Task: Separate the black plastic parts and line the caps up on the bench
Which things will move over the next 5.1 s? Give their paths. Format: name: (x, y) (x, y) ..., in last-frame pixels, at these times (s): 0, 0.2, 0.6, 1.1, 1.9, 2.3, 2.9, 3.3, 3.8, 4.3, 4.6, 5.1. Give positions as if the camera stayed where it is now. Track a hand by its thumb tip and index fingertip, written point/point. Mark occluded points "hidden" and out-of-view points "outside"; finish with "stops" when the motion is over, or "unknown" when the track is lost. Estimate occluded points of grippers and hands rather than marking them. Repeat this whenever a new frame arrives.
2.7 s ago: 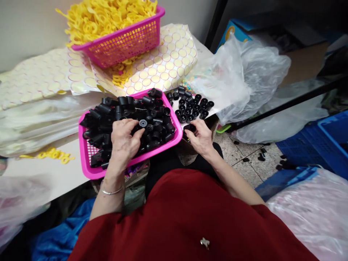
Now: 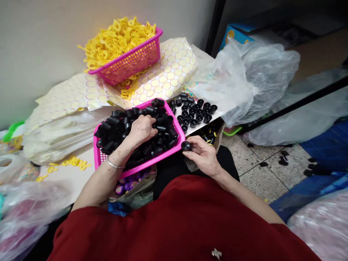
black plastic cap: hidden hidden hidden hidden (175, 137) (176, 141) (187, 143) (192, 127) stops
black plastic cylinder: (186, 146) (188, 147) (192, 147) (189, 150) (184, 139) (182, 141) (193, 142) hidden hidden hidden hidden hidden
left hand: (155, 129)/(155, 127) (148, 127)/(150, 125) (140, 126)/(143, 128) (149, 125)/(150, 125) (172, 141)/(172, 133) (172, 143)/(173, 139) (180, 154)/(180, 143) (157, 149)/(154, 145) (162, 178)/(164, 180) (191, 203)/(186, 199) (194, 172)/(183, 173) (188, 185)/(180, 181)
right hand: (184, 152)/(185, 143) (186, 153)/(187, 144) (189, 153)/(190, 144) (186, 155)/(187, 146) (183, 144)/(180, 136) (180, 145)/(174, 136) (190, 146)/(191, 137) (189, 130)/(188, 125) (200, 149)/(200, 146) (218, 214)/(215, 210) (209, 195)/(209, 196) (194, 172)/(200, 176)

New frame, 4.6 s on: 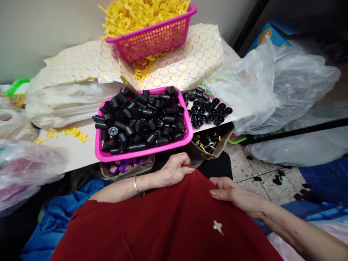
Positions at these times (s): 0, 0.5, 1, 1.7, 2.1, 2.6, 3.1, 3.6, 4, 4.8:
left hand: (194, 170)/(184, 168) (184, 181)/(176, 175) (149, 143)/(149, 138) (158, 138)/(156, 129) (154, 136)/(153, 126) (158, 128)/(158, 125) (144, 126)/(147, 123) (145, 117)/(142, 109) (128, 128)/(127, 125) (101, 117)/(95, 116)
right hand: (208, 197)/(206, 196) (192, 170)/(197, 175) (182, 157)/(184, 158) (178, 131)/(173, 125) (175, 128)/(176, 117) (177, 125)/(175, 113) (183, 128)/(172, 114) (176, 128)/(171, 131) (160, 126)/(158, 131) (161, 120)/(157, 115)

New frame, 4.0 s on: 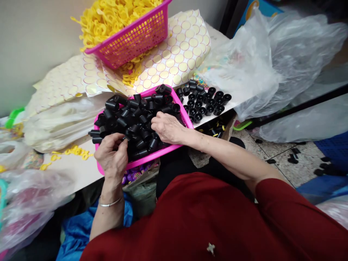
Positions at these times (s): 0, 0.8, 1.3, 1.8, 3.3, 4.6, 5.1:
pink basket of black plastic parts: (142, 127) (142, 127) (142, 127) (142, 127) (142, 127) (130, 136) (122, 140)
left hand: (125, 138)/(123, 135) (95, 132)/(90, 132) (108, 131)/(109, 126) (115, 135)/(112, 127) (170, 138)/(174, 129) (157, 158)/(154, 156) (146, 164)/(140, 159)
right hand: (158, 129)/(156, 134) (156, 123)/(152, 118) (160, 126)/(158, 120) (158, 127)/(156, 119) (171, 141)/(166, 127) (184, 99)/(182, 96) (176, 97)/(175, 98)

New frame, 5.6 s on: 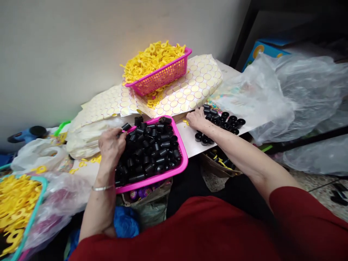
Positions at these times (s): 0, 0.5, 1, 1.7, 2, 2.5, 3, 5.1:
black plastic cylinder: (126, 128) (123, 123) (187, 143) (201, 147) (209, 150) hidden hidden hidden
black plastic cylinder: hidden (191, 115) (215, 153) (219, 157) (219, 155) (202, 140) hidden hidden
left hand: (125, 132)/(124, 133) (130, 124)/(124, 124) (187, 138)/(185, 133) (205, 145)/(196, 141) (212, 148)/(205, 145) (185, 146)/(181, 141) (142, 120)/(136, 120) (177, 159)/(173, 151)
right hand: (190, 120)/(189, 119) (186, 119)/(187, 107) (210, 158)/(208, 148) (214, 159)/(209, 150) (206, 158)/(214, 144) (201, 146)/(198, 135) (189, 125)/(188, 126) (197, 113)/(197, 107)

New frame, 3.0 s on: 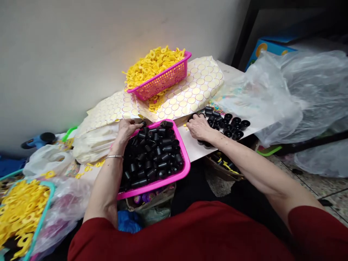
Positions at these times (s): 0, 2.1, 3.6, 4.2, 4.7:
black plastic cylinder: hidden hidden (196, 126) (192, 139) (193, 140)
left hand: (143, 124)/(138, 124) (179, 165)/(175, 156) (194, 152)/(187, 142) (193, 153)/(189, 143) (195, 155)/(189, 146)
right hand: (191, 128)/(190, 128) (199, 116)/(199, 109) (195, 124)/(193, 112) (190, 144)/(188, 133) (193, 144)/(192, 134)

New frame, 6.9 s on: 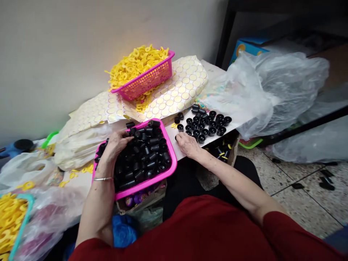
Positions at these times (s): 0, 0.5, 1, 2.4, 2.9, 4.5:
black plastic cap: hidden hidden (143, 126) (226, 159) (242, 168) (185, 112)
black plastic cylinder: hidden hidden hidden (246, 158) (253, 167) hidden
left hand: (136, 136)/(134, 137) (157, 127)/(157, 120) (138, 125)/(144, 123) (225, 161)/(222, 155) (248, 170)/(240, 160) (187, 117)/(187, 115)
right hand: (181, 140)/(178, 140) (177, 137)/(177, 137) (182, 116)/(179, 113) (251, 165)/(244, 149) (254, 173)/(250, 158) (227, 114)/(227, 114)

